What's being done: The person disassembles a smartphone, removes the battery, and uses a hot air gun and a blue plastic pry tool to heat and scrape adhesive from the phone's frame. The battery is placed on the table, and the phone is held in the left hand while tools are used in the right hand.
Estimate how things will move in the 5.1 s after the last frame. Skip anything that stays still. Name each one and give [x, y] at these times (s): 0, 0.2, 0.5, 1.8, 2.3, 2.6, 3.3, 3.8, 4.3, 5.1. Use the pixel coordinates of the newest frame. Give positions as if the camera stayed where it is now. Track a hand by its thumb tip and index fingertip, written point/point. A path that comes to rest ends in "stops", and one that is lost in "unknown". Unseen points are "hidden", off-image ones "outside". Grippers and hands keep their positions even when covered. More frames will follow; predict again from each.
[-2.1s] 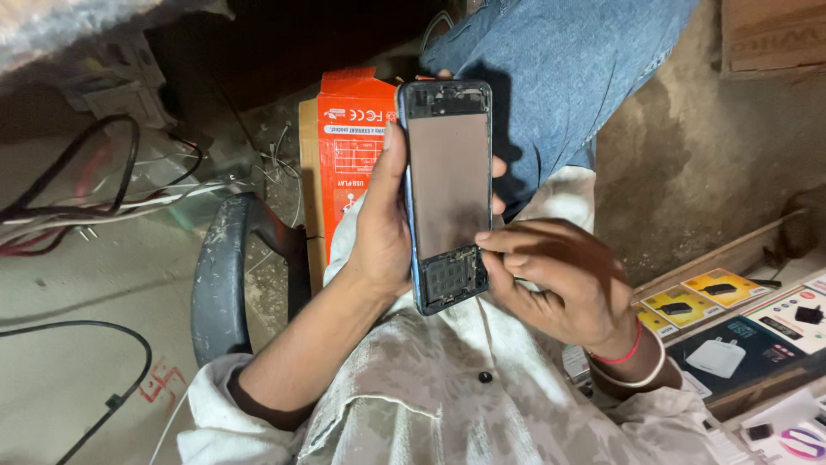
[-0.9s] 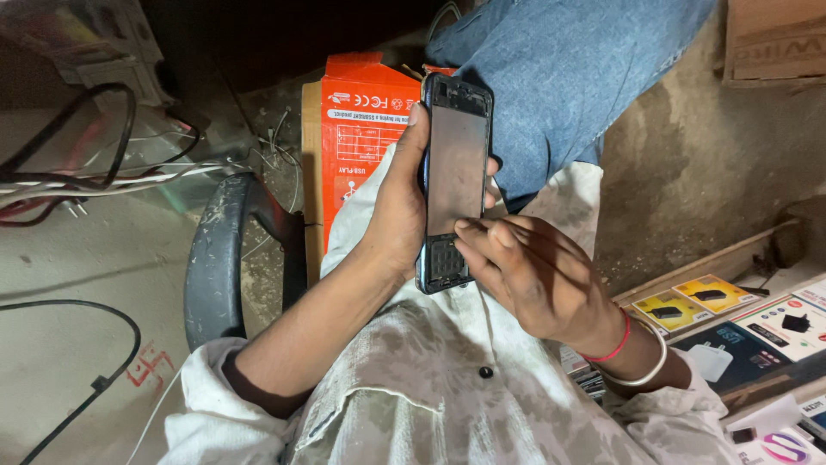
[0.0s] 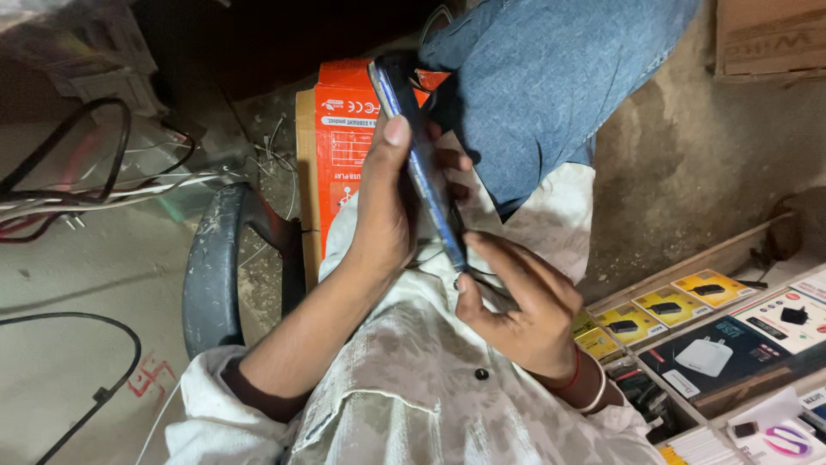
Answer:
smartphone frame with circuit board: hidden [438, 159] [444, 165] [401, 163] [405, 167] [402, 169] [416, 174] [458, 197] [493, 152] [535, 140]
blue phone back housing: [421, 165] [444, 157] [451, 157] [492, 120] [499, 120] [526, 115] outside outside hidden hidden
white Vivo battery with yellow edges: hidden hidden hidden [404, 153] [407, 161] [403, 162] [414, 168] [461, 189] [482, 145] [510, 161]
left hand: [396, 125]/[432, 110] [450, 159]/[395, 75] [457, 179]/[398, 75] [381, 173]/[436, 128] [378, 184]/[436, 134] [369, 185]/[434, 102] [374, 179]/[441, 116] [446, 150]/[470, 174] [429, 144]/[448, 124] [455, 205]/[492, 139]
right hand: [466, 274]/[480, 231] [477, 268]/[489, 224] [489, 262]/[498, 225] [516, 220]/[551, 176] [529, 209]/[551, 173] [557, 221]/[592, 176] outside outside unknown

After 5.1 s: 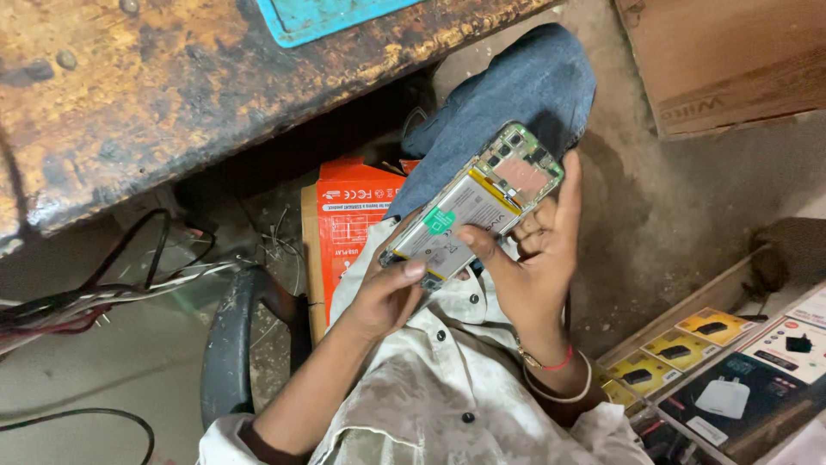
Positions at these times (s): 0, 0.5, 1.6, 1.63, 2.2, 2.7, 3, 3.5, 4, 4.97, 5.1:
smartphone frame with circuit board: [475, 207] [420, 237] [417, 240] [420, 240] [442, 256] [447, 266] [428, 245] [414, 235] [430, 265] [404, 272] [405, 273]
white Vivo battery with yellow edges: [458, 225] [424, 260] [421, 265] [423, 265] [437, 277] [441, 284] [424, 266] [415, 254] [429, 265] [491, 223] [485, 243]
left hand: [419, 265]/[446, 208] [420, 263]/[447, 203] [415, 276]/[423, 195] [413, 277]/[424, 196] [413, 263]/[455, 233] [425, 274]/[459, 220] [395, 239]/[434, 196] [382, 248]/[408, 188] [424, 281]/[455, 233] [368, 268]/[451, 220] [370, 265]/[446, 218]
right hand: [465, 230]/[567, 155] [517, 247]/[524, 204] [585, 229]/[573, 233] [587, 230]/[583, 229] [488, 288]/[535, 228] [478, 276]/[519, 217] [436, 284]/[472, 231] [405, 297]/[427, 263] [412, 306]/[419, 297] [469, 253]/[477, 251] [482, 242]/[495, 236]

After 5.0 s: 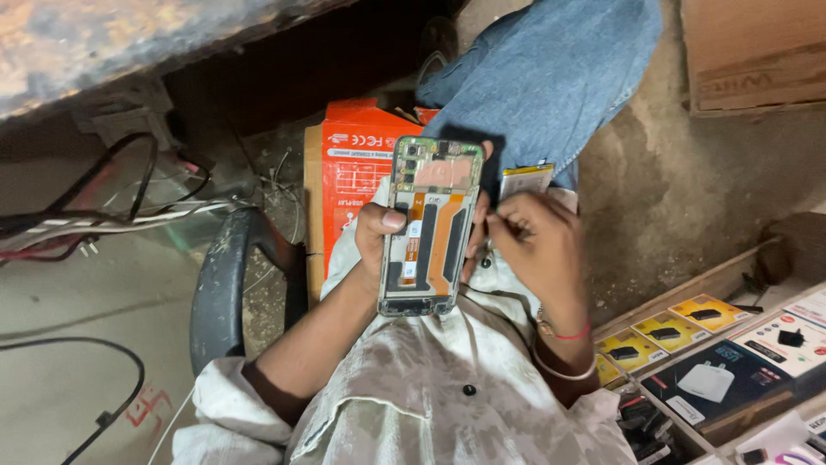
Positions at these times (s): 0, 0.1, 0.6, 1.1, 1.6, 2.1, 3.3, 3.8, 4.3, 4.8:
smartphone frame with circuit board: [430, 226] [431, 227] [452, 242] [451, 244] [451, 241] [444, 226] [388, 159] [406, 156] [409, 162] [408, 166]
white Vivo battery with yellow edges: [525, 185] [518, 204] [514, 200] [507, 193] stops
left hand: [393, 217]/[485, 175] [395, 213]/[480, 173] [439, 203]/[484, 225] [448, 200]/[480, 234] [426, 200]/[472, 252] [407, 182]/[471, 190] [337, 164]/[381, 93] [399, 204]/[398, 92] [392, 219]/[409, 100] [384, 192]/[352, 74]
right hand: [494, 215]/[503, 214] [512, 205]/[527, 200] [469, 216]/[534, 189] [471, 218]/[538, 193] [461, 231]/[537, 180] [452, 227]/[513, 186] [411, 264]/[423, 224] [440, 261]/[455, 225] [436, 266]/[451, 230] [428, 264]/[446, 225]

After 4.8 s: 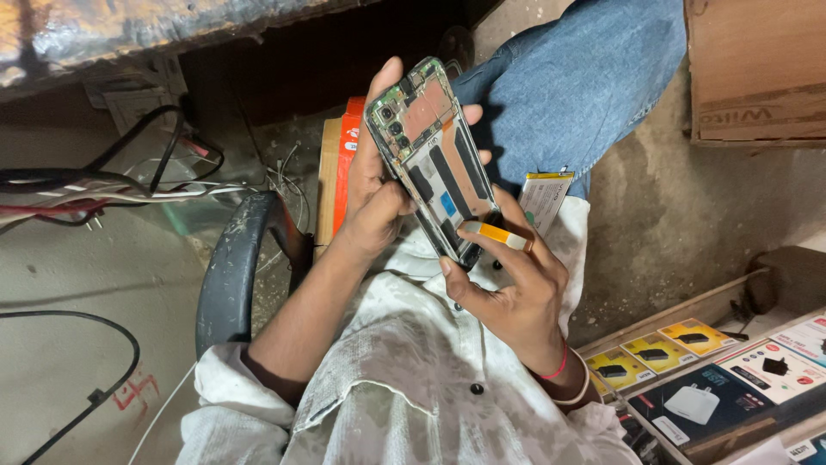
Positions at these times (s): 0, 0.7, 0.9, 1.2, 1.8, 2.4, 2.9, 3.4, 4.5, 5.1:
smartphone frame with circuit board: [436, 164] [465, 170] [488, 175] [530, 178] [573, 158] [604, 173] [633, 168] [686, 175] [482, 161] [390, 106]
phone display panel with flex cable: hidden [409, 195] [414, 189] [424, 184] [417, 183] [419, 186] [422, 186] [414, 191] [412, 200] [468, 154]
left hand: [412, 187]/[391, 69] [401, 172]/[390, 76] [403, 177]/[399, 74] [406, 205]/[423, 71] [382, 184]/[405, 53] [383, 185]/[413, 59] [379, 185]/[419, 61] [374, 185]/[414, 63] [388, 150]/[406, 128] [363, 136]/[421, 104]
right hand: [444, 263]/[466, 226] [488, 261]/[516, 225] [523, 270]/[560, 218] [577, 269]/[640, 192] [711, 261]/[687, 189] [744, 281]/[735, 208] [776, 287]/[768, 227] [817, 321]/[788, 244] [484, 308]/[515, 232] [524, 241]/[521, 219]

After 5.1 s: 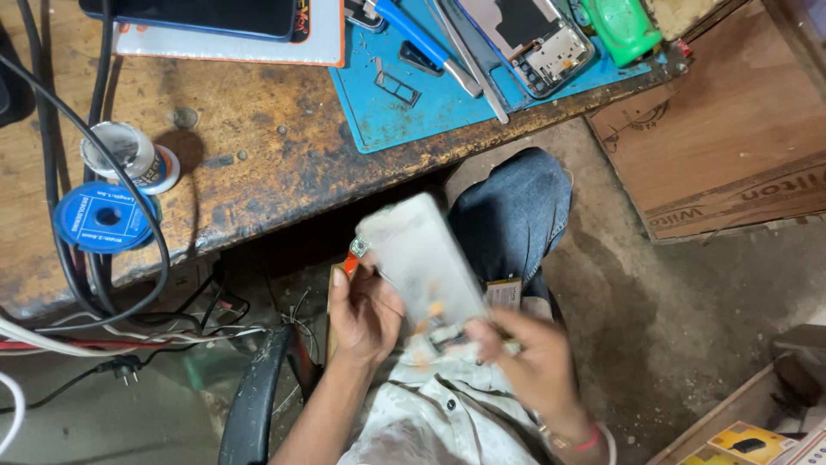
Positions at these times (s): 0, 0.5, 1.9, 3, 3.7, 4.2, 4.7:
smartphone frame with circuit board: [365, 248] [414, 304] [413, 339] [420, 315] [415, 319] [401, 319] [381, 303]
white Vivo battery with yellow edges: [503, 297] [503, 297] [301, 182] [286, 191] stops
phone display panel with flex cable: [423, 271] [659, 8] hidden hidden hidden hidden hidden
green-handled screwdriver: [619, 26] [619, 26] [619, 26] [619, 26] [598, 151] [586, 222] [476, 320]
left hand: [347, 270]/[388, 243] [368, 262]/[377, 232] [380, 292]/[400, 257] [370, 273]/[414, 243] [369, 271]/[416, 239] [352, 274]/[419, 245] [332, 261]/[398, 238]
right hand: [477, 329]/[472, 313] outside [295, 229]/[295, 174] [501, 207]/[516, 198] [570, 108]/[603, 80] [577, 258]/[574, 227] [478, 343]/[491, 309]

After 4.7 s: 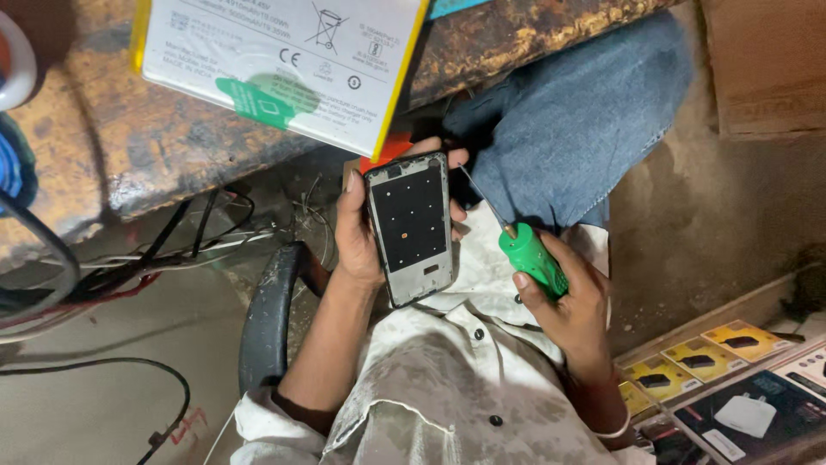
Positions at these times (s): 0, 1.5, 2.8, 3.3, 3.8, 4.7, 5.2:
smartphone frame with circuit board: [410, 229] [413, 269] [416, 270] [413, 270] [415, 271] [405, 276] [404, 276]
green-handled screwdriver: [529, 256] [596, 287] [587, 305] [587, 301] [593, 298] [616, 294] [615, 293]
left hand: [345, 171]/[436, 137] [363, 187]/[469, 197] [355, 200]/[458, 181] [349, 204]/[456, 175] [346, 205]/[455, 178] [361, 191]/[473, 209] [358, 189]/[471, 207]
right hand: [520, 273]/[541, 235] [590, 289]/[613, 251] [573, 308]/[595, 267] [573, 299]/[598, 258] [578, 295]/[605, 255] [609, 290]/[632, 252] [603, 289]/[629, 251]

